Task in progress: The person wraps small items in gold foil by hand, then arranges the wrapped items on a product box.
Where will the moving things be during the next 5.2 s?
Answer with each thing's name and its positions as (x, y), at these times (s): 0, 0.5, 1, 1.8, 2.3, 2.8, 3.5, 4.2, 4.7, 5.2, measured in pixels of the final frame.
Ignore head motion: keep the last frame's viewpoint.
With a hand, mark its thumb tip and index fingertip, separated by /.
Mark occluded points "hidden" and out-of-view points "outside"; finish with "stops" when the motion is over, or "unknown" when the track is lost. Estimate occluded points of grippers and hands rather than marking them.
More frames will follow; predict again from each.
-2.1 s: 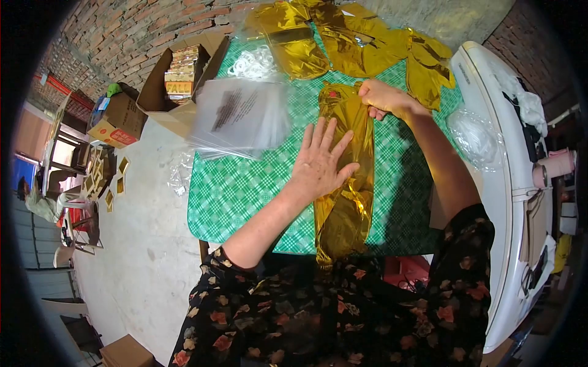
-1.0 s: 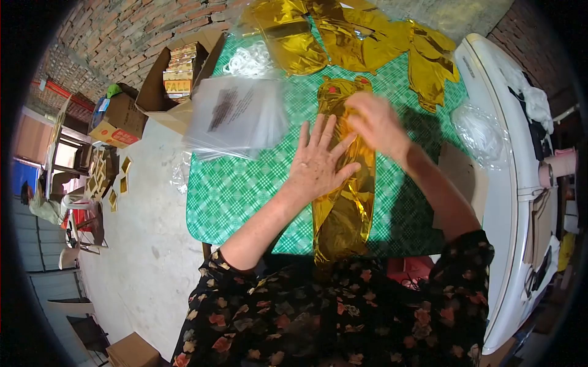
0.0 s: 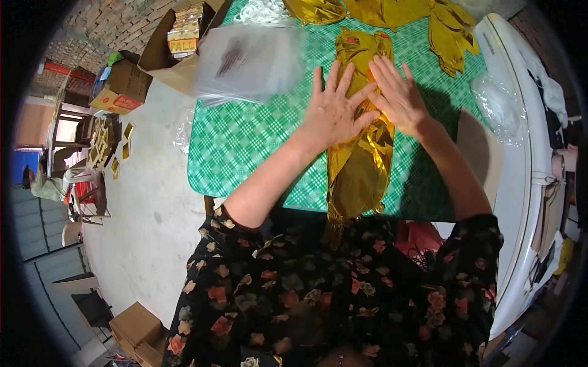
right hand: (373, 94)/(372, 64) (355, 187)/(342, 155) (343, 186)/(329, 155) (311, 214)/(325, 176) (308, 215)/(323, 174) (312, 216)/(318, 180) (310, 218)/(322, 170) (332, 186)/(324, 164) (326, 184)/(322, 164) (324, 190)/(319, 166)

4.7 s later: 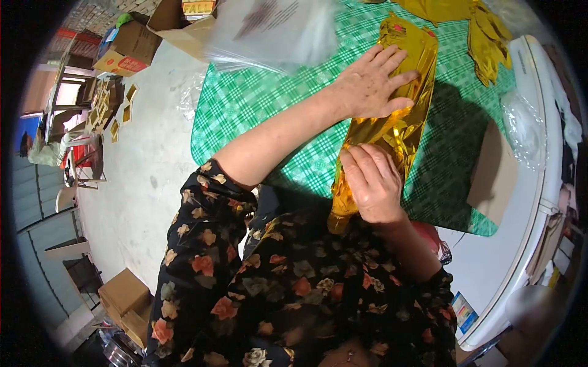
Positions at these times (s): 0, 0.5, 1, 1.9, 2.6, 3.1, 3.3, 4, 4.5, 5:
left hand: (412, 105)/(414, 69) (413, 103)/(417, 68) (410, 104)/(418, 74) (411, 109)/(419, 74) (411, 109)/(420, 68) (413, 110)/(423, 63) (413, 111)/(423, 65) (412, 107)/(421, 74) (413, 107)/(422, 81) (409, 107)/(415, 81)
right hand: (348, 175)/(348, 152) (344, 181)/(344, 154) (337, 199)/(332, 176) (395, 171)/(405, 144) (426, 50)/(438, 62) (422, 36)/(427, 49) (429, 44)/(429, 50) (426, 46)/(432, 43) (423, 44)/(430, 39) (409, 78)/(414, 48)

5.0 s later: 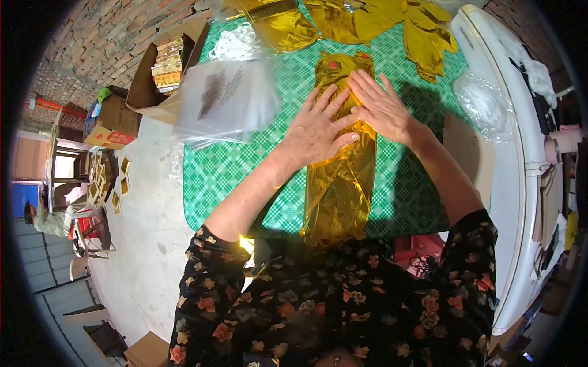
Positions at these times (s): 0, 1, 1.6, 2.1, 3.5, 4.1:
printed FALL packaging card: (470, 156) (488, 199) (495, 127) (375, 64) (354, 68) (346, 88)
right hand: (351, 110)/(350, 78) (431, 223)/(456, 184) (496, 112)/(495, 115) (388, 44)/(390, 44) (366, 55)/(365, 57) (344, 77)/(356, 64)

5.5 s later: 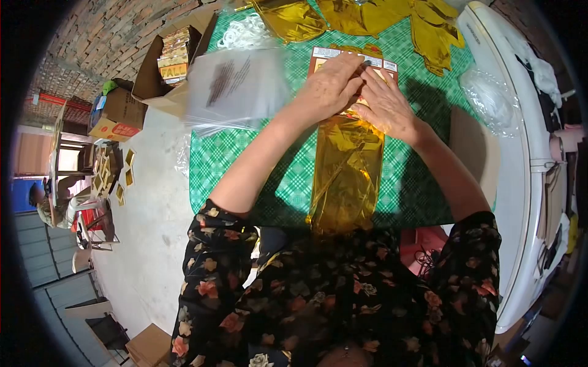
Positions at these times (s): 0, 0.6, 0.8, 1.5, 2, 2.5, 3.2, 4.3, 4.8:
folded gold foil balloons: (349, 150) (347, 155) (347, 155) (349, 149) (348, 158) (350, 156) (362, 71) (362, 79) (365, 80)
left hand: (359, 80)/(361, 56) (367, 93)/(368, 66) (373, 105)/(368, 67) (374, 106)/(366, 67) (374, 107)/(367, 67) (372, 106)/(368, 66) (332, 52)/(349, 58) (352, 63)/(358, 66) (332, 116)/(327, 89)
right hand: (355, 107)/(359, 78) (358, 153)/(355, 115) (356, 191)/(345, 152) (310, 230)/(303, 177) (354, 224)/(345, 211) (367, 203)/(368, 194) (387, 52)/(369, 39) (378, 110)/(369, 102) (376, 109)/(372, 106)

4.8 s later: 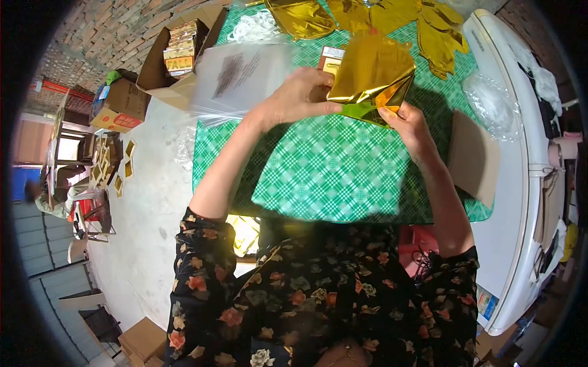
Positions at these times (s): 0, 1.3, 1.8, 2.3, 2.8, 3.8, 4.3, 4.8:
folded gold foil balloons: (372, 79) (366, 82) (368, 82) (368, 83) (368, 80) (370, 82) (369, 82) (359, 131)
printed FALL packaging card: (363, 86) (360, 87) (361, 87) (358, 87) (359, 86) (359, 89) (359, 89) (352, 145)
left hand: (339, 112)/(334, 86) (334, 97)/(324, 95) (339, 94)/(331, 79) (373, 109)/(371, 79) (371, 108)/(371, 80) (377, 119)/(371, 83) (378, 122)/(371, 84) (377, 175)/(364, 137)
right hand: (381, 107)/(377, 105) (379, 110)/(388, 88) (380, 110)/(389, 90) (379, 108)/(388, 87) (376, 151)/(379, 123) (383, 155)/(389, 134) (395, 153)/(391, 137) (401, 200)/(397, 192)

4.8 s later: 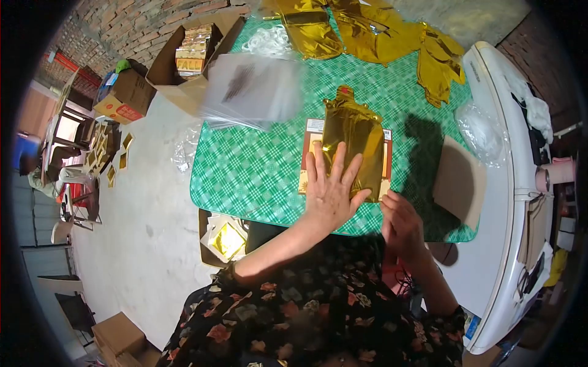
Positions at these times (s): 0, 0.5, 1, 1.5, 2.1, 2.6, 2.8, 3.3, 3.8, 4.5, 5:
folded gold foil balloons: (354, 149) (353, 151) (352, 156) (351, 157) (344, 158) (348, 156) (348, 154) (349, 155) (350, 156) (364, 139) (352, 188)
printed FALL packaging card: (346, 161) (344, 166) (346, 168) (345, 169) (344, 167) (345, 166) (345, 165) (346, 165) (348, 165) (362, 135) (352, 177)
left hand: (367, 190)/(358, 154) (364, 198)/(352, 162) (364, 193)/(359, 160) (353, 188)/(352, 157) (359, 164)/(369, 139) (358, 163)/(370, 138) (357, 164)/(369, 139) (358, 164)/(367, 134) (357, 164)/(364, 128) (326, 157)/(337, 116) (360, 141)/(373, 119)
right hand: (388, 215)/(384, 208) (334, 171)/(319, 143) (353, 128)/(350, 98) (365, 194)/(367, 166) (360, 200)/(368, 167) (344, 236)/(368, 196) (358, 240)/(374, 210) (368, 133)/(374, 123) (363, 128)/(371, 125) (403, 150)/(406, 144) (365, 224)/(366, 218)

